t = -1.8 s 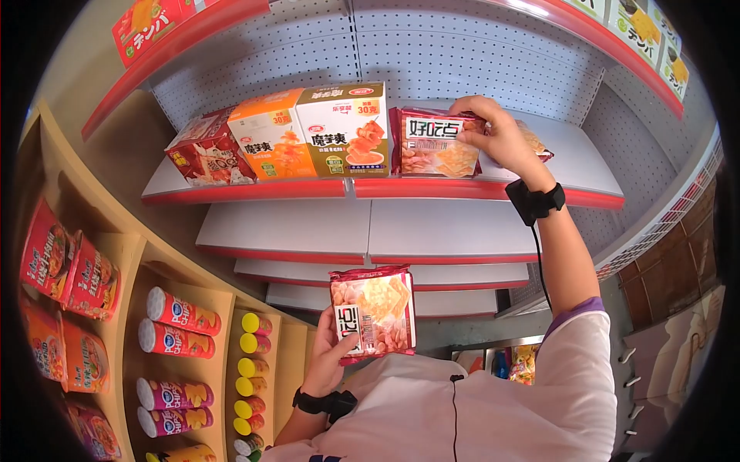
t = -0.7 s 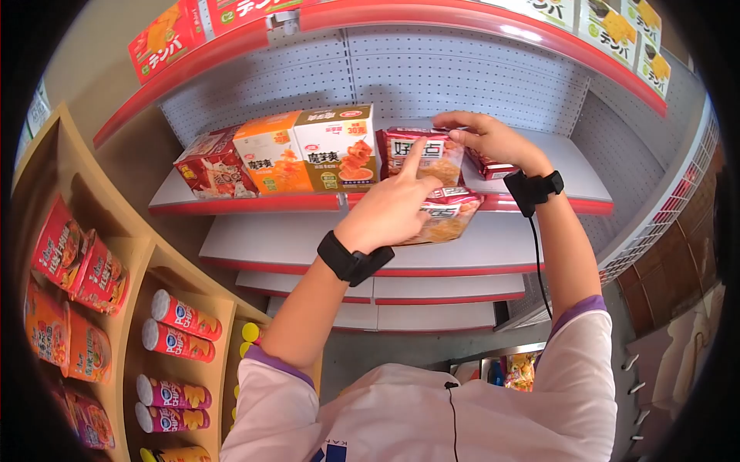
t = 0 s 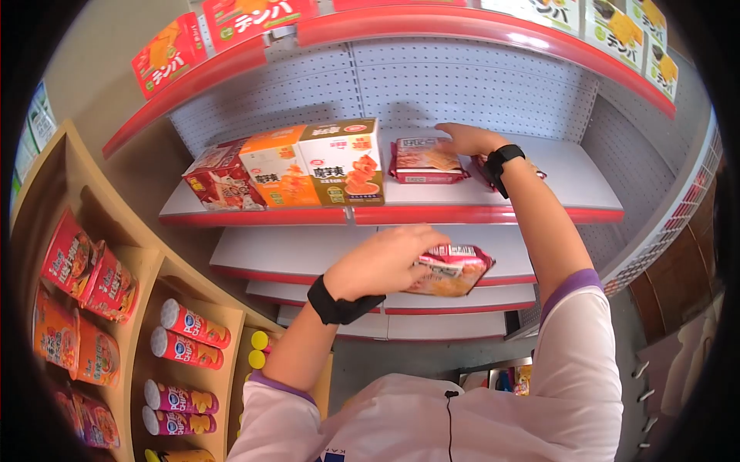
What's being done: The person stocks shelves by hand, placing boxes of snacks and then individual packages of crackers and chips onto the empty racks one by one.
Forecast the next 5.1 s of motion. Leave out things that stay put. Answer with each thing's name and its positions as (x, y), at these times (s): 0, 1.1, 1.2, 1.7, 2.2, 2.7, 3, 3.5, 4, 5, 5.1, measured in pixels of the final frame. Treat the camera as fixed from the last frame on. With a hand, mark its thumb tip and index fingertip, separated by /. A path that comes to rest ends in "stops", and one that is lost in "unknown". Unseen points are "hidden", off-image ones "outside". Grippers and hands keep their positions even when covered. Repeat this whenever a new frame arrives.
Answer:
red cracker package: (428, 161) (436, 168) (435, 168) (439, 173) (435, 170) (441, 164) stops
red cracker package: (495, 172) (495, 172) (495, 172) (477, 162) hidden hidden hidden hidden hidden hidden hidden
red cracker package: (449, 270) (446, 220) (445, 222) (440, 230) (444, 223) (459, 251) (464, 256) (495, 259) (519, 159) (509, 167) (509, 166)
left hand: (425, 269)/(441, 243) (426, 219)/(438, 190) (423, 221)/(436, 193) (420, 229)/(435, 203) (424, 222)/(436, 195) (434, 257)/(438, 220) (444, 260)/(441, 224) (442, 273)/(438, 232) (372, 320)/(377, 305) (384, 339)/(387, 322) (383, 340)/(386, 323)
right hand: (435, 150)/(436, 127) (471, 149)/(460, 128) (505, 144)/(497, 126) (482, 169)/(474, 156) (474, 160)/(462, 149) (531, 193)/(502, 180) (517, 255)/(495, 226) (525, 256)/(518, 236) (544, 158)/(537, 156) (528, 178)/(529, 157) (530, 176)/(531, 159)

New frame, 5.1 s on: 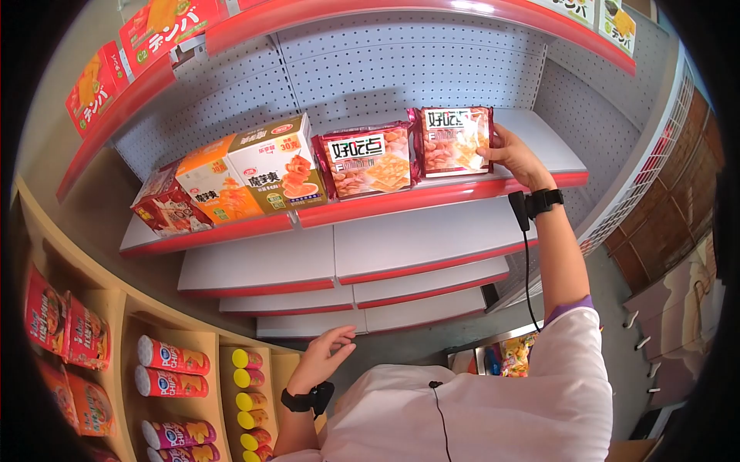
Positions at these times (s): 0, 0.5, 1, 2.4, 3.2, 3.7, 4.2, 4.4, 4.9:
green cracker package: hidden hidden hidden (573, 424) (586, 441) (614, 457) (564, 385) (526, 363) (436, 331)
green cracker package: hidden hidden hidden hidden (564, 448) (600, 443) (527, 381) (470, 361) (378, 320)
left hand: (353, 347)/(353, 329) (355, 342)/(358, 325) (400, 332)/(411, 319) (510, 411)/(522, 397) (510, 424)/(522, 411) (520, 423)/(533, 411) (525, 408)/(532, 374) (472, 387)/(476, 347) (371, 360)/(397, 313)
right hand: (478, 148)/(478, 130) (484, 136)/(491, 128) (487, 303)/(491, 295) (575, 426)/(567, 429) (589, 449)/(585, 446) outside/(608, 461) (571, 409)/(571, 385) (533, 392)/(541, 359) (449, 360)/(466, 323)

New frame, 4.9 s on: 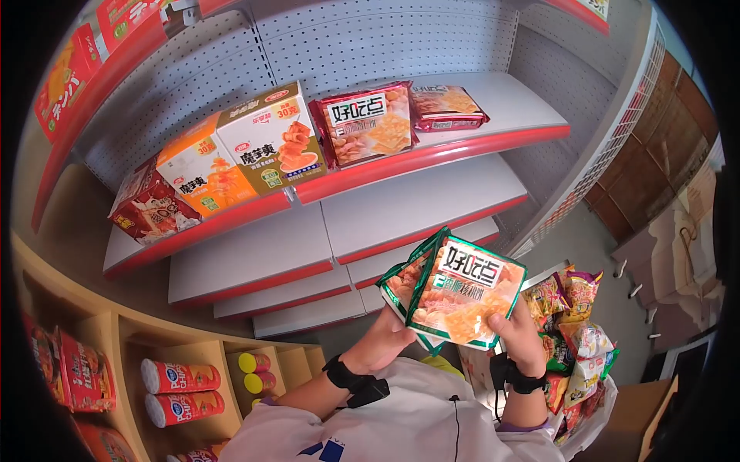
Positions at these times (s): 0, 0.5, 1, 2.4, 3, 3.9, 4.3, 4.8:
red cracker package: (445, 107) (445, 107) (445, 107) (445, 107) (445, 107) (436, 100) (456, 88) (456, 88)
green cracker package: (467, 291) (432, 278) (424, 294) (443, 262) (451, 265) (443, 262) (439, 261) (505, 145)
green cracker package: (409, 289) (389, 252) (382, 259) (390, 247) (396, 263) (391, 261) (388, 261) (441, 264)
left hand: (415, 332)/(423, 279) (399, 294)/(394, 256) (401, 311)/(379, 276) (415, 288)/(393, 256) (423, 296)/(396, 264) unknown
right hand: (489, 316)/(493, 278) (504, 263)/(484, 222) (494, 88)/(490, 81) (496, 245)/(462, 198) (487, 236)/(464, 204) (458, 110)/(446, 99) (487, 234)/(456, 192) (544, 133)/(534, 95)

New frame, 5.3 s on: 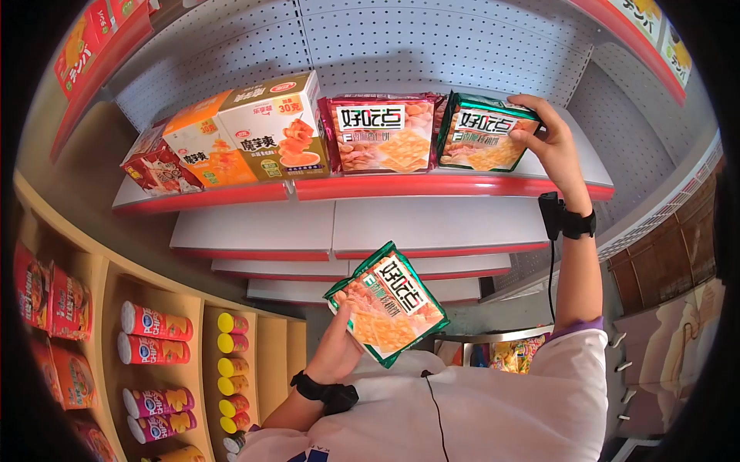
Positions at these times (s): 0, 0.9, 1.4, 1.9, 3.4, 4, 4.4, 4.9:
green cracker package: (387, 304) (388, 303) (386, 307) (401, 290) (425, 328) (431, 319) (437, 312) (588, 75)
left hand: (343, 301)/(366, 288) (344, 302)/(367, 290) (343, 308)/(363, 293) (360, 293)/(376, 275) (393, 344)/(404, 307) (398, 340)/(410, 301) (398, 336)/(410, 294) (379, 318)/(392, 292)
right hand: (514, 134)/(512, 104) (522, 71)/(498, 99) (511, 90)/(499, 111) (580, 104)/(559, 101) (452, 334)/(452, 287) (466, 323)/(466, 280) (470, 323)/(470, 285) (624, 103)/(630, 84)

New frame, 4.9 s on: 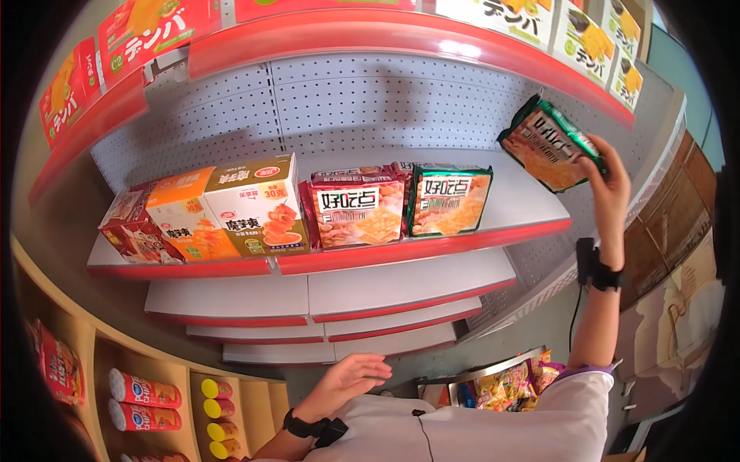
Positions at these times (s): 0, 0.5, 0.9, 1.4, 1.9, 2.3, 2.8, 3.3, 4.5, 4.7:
green cracker package: (550, 144) (452, 134) (433, 164) (447, 166) hidden hidden hidden hidden hidden hidden
left hand: (373, 383)/(382, 359) (366, 377)/(371, 359) (351, 378)/(353, 362) (359, 384)/(366, 370) (446, 400)/(453, 391) (488, 444)/(493, 438) (505, 457)/(506, 451) (457, 403)/(445, 379) (460, 371)/(460, 347) (460, 371)/(460, 346)
right hand: (582, 160)/(588, 138) (474, 113)/(467, 119) (446, 146)/(442, 154) (554, 177)/(547, 169) (493, 451)/(493, 448) outside outside outside outside outside

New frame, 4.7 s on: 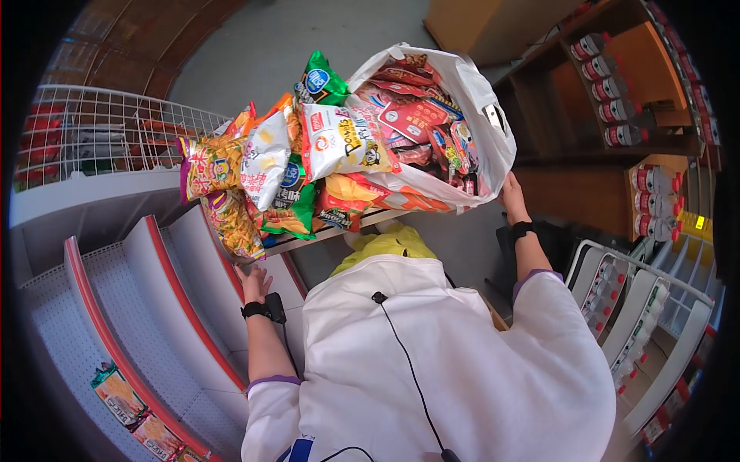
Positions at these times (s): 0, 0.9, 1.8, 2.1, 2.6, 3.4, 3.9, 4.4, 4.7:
white potato chip bag: (347, 141) (347, 141) (330, 153) (337, 150) (362, 143) (399, 140) (405, 143) (409, 174) hidden
left hand: (257, 269)/(236, 265) (295, 296)/(281, 292) (318, 314)/(309, 308) (328, 320)/(321, 315) (329, 315)/(326, 310) (352, 281)/(348, 275) (369, 283)/(364, 278) (365, 304)/(365, 304) (329, 333)/(320, 325)
right hand: (503, 170)/(497, 168) (504, 172)/(496, 170) (346, 210)/(334, 158) (342, 195)/(323, 161) (373, 190)/(348, 161) (412, 185)/(373, 161) (410, 185)/(374, 165) (347, 228)/(316, 222) (213, 330)/(192, 328)

